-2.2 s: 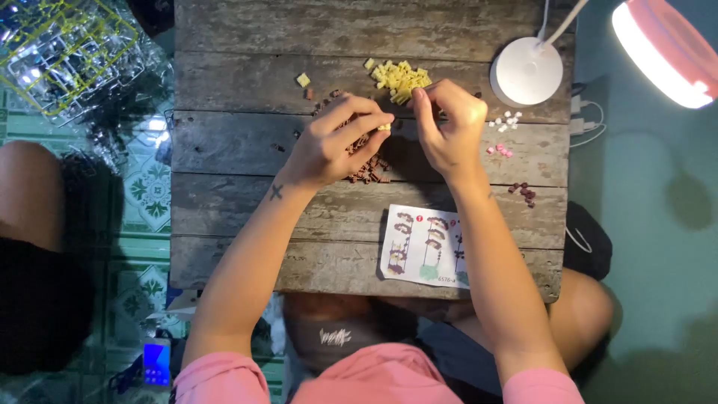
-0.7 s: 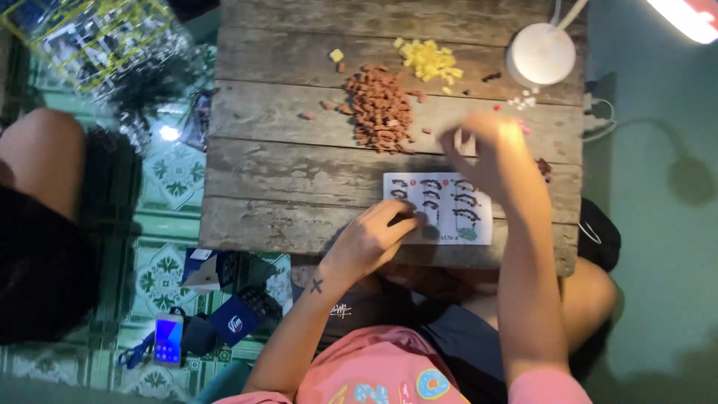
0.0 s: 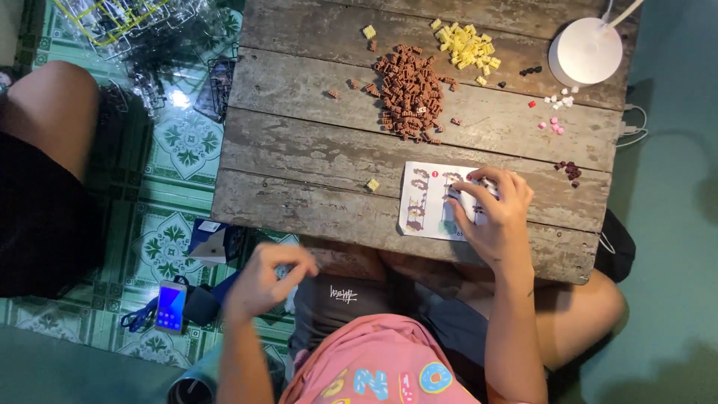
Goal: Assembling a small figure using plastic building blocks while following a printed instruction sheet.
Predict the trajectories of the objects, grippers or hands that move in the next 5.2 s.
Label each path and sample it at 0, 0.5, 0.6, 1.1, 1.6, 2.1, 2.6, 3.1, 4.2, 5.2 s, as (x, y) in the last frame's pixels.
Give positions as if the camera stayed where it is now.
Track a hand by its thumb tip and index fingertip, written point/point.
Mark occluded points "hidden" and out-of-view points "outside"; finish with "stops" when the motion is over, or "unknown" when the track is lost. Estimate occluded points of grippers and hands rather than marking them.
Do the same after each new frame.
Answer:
pink Mentos tin: hidden hidden hidden (335, 271) (511, 222) (509, 229) (509, 222) (519, 183) stops
yellow square block: (372, 184) (372, 184) (372, 184) (372, 184) (372, 184) (372, 184) (370, 184) (351, 89) (361, 19) (352, 154)
yellow square block: (369, 31) (369, 31) (369, 31) (369, 31) (369, 31) (369, 31) (369, 31) (369, 31) (373, 21) (360, 154)
left hand: (309, 261)/(313, 275) (282, 252)/(277, 252) (280, 246)/(274, 244) (313, 292)/(312, 269) (428, 228)/(432, 209) (370, 202)/(394, 191) (367, 186)/(369, 179) (346, 98)/(347, 92) (364, 31)/(382, 1) (354, 161)/(360, 155)
right hand: (452, 198)/(455, 188) (465, 200)/(459, 192) (467, 202)/(457, 192) (488, 211)/(484, 204) (500, 241)/(504, 232) (504, 247)/(503, 242) (504, 238)/(502, 232) (493, 186)/(490, 178) (463, 123)/(464, 123) (464, 139)/(463, 135)

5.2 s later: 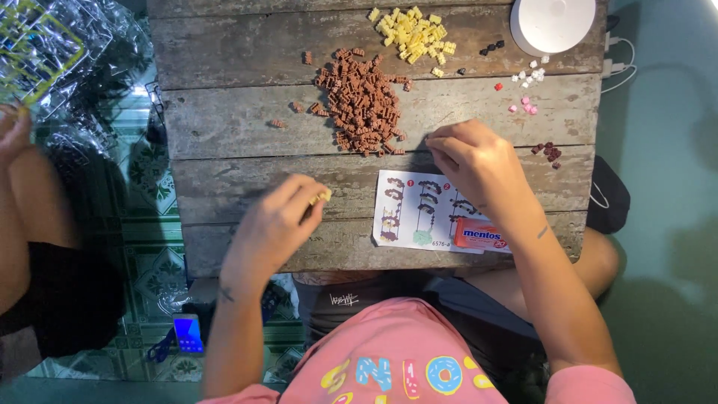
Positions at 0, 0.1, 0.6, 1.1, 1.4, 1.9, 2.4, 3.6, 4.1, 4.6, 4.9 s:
printed instruction sheet: (430, 211) (430, 211) (430, 211) (430, 211) (411, 247) (419, 220) (419, 218) (415, 214) stops
pink Mentos tin: (482, 235) (482, 235) (482, 235) (482, 235) (482, 235) (482, 235) (496, 235) (513, 219) stops
left hand: (320, 204)/(325, 197) (321, 203)/(326, 195) (390, 169)/(400, 160) (418, 210)/(420, 210) (413, 264)/(422, 263) (433, 232)/(431, 229) (430, 232)/(429, 230) (415, 223)/(419, 221) stops
right hand: (433, 149)/(430, 147) (436, 153)/(433, 151) (439, 159)/(433, 153) (438, 144)/(429, 140) (439, 136)/(432, 137) (488, 168)/(481, 166) (495, 214)/(488, 211) (426, 226)/(422, 218) stops

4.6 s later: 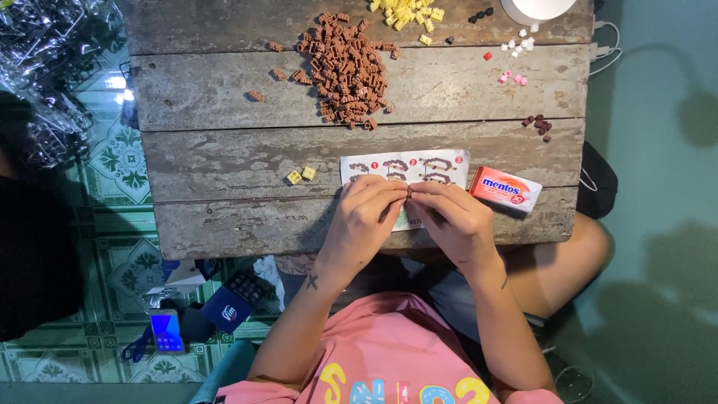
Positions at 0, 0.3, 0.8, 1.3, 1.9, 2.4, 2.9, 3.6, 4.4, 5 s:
printed instruction sheet: (405, 180) (405, 180) (405, 180) (405, 180) (405, 180) (404, 198) (401, 194) (402, 197) (405, 190) (405, 190)
pink Mentos tin: (506, 190) (506, 190) (503, 187) (430, 195) (415, 192) (275, 292) hidden hidden hidden hidden
dark gray rectangular case: hidden hidden hidden hidden hidden hidden hidden hidden (283, 309) (453, 205)
small brown block cluster: (408, 191) (409, 190) (409, 192) hidden hidden (404, 198) (401, 199) (399, 198) (419, 180) (508, 170)
left hand: (403, 196)/(408, 194) (403, 197)/(408, 195) (405, 198)/(407, 197) (409, 209)/(422, 176) (408, 207)/(402, 192) (259, 298)/(262, 299) (247, 247)/(245, 246) (204, 325)/(193, 314) (315, 325)/(302, 259) (469, 233)/(487, 184)
right hand: (413, 199)/(410, 195) (415, 200)/(411, 196) (487, 197)/(492, 166) (412, 210)/(425, 177) (421, 203)/(424, 159) (415, 201)/(406, 186) (413, 203)/(405, 191) (403, 205)/(401, 193) (423, 183)/(420, 176) (505, 179)/(513, 161)

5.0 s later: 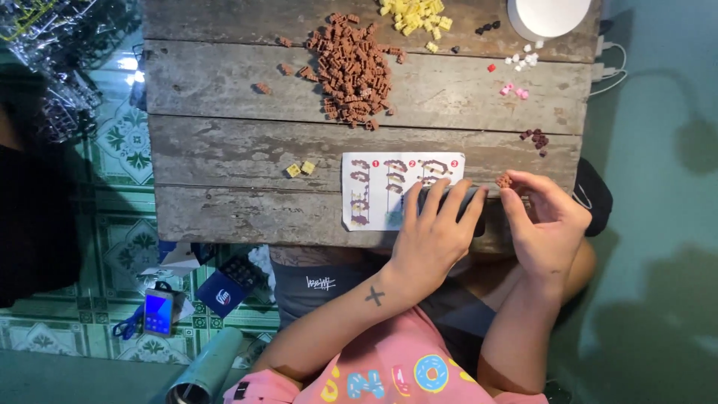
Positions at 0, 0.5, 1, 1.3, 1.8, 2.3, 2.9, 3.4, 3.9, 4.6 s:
printed instruction sheet: (402, 191) (423, 186) (405, 177) stops
dark gray rectangular case: (445, 210) (486, 216) (460, 199) stops
small brown block cluster: (504, 181) hidden hidden hidden (442, 129) stops
left hand: (462, 239)/(482, 192) (483, 244)/(492, 215) (340, 115)/(346, 106) (347, 112)/(348, 112) (346, 113)/(346, 110) (339, 104)/(341, 96) (345, 94)/(344, 103) (364, 178)/(371, 170) (370, 187)/(374, 172) (371, 187)/(377, 172)
right hand: (500, 189)/(509, 172) (467, 155)/(462, 145) (393, 143)/(394, 128) (389, 135)/(389, 125) (424, 151)/(424, 136) (481, 191)/(489, 180) (420, 182)/(420, 180) (389, 187)/(388, 178) (384, 188)/(379, 174) (384, 190)/(380, 176)

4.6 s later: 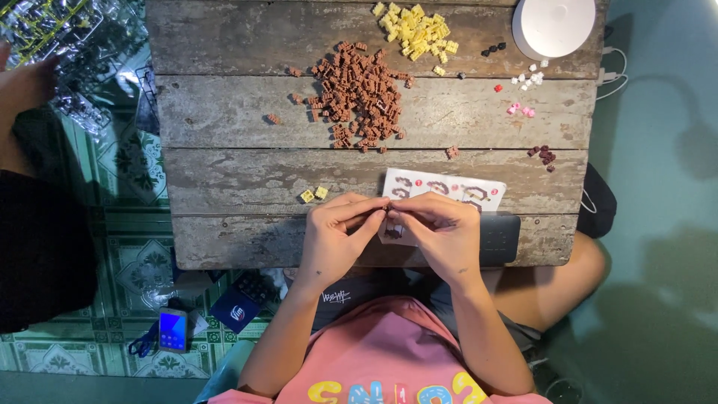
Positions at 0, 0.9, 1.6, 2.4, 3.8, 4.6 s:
right hand: (397, 213)/(392, 201) (393, 211)/(393, 202) (393, 211)/(392, 199) (407, 126)/(406, 121) (431, 164)/(431, 171) (397, 218)/(397, 208)

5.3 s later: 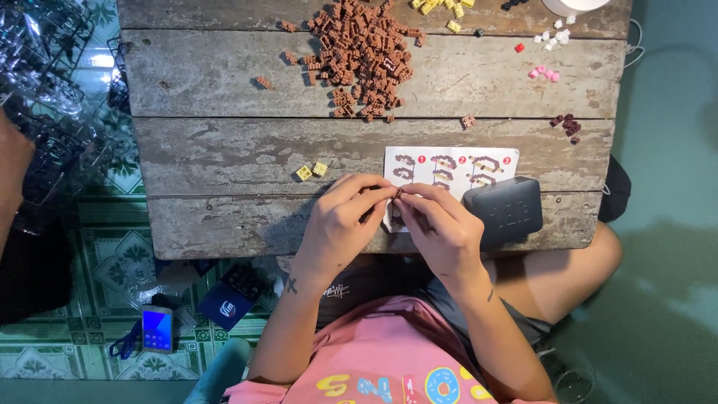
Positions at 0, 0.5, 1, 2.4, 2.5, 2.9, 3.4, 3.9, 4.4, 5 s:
right hand: (400, 201)/(401, 194) (403, 204)/(400, 195) (397, 141)/(387, 130) (444, 148)/(443, 143) (446, 176)/(442, 169) (448, 222)/(441, 215) (420, 214)/(413, 202) (416, 208)/(408, 198) (407, 202)/(406, 191) (406, 202)/(404, 190)

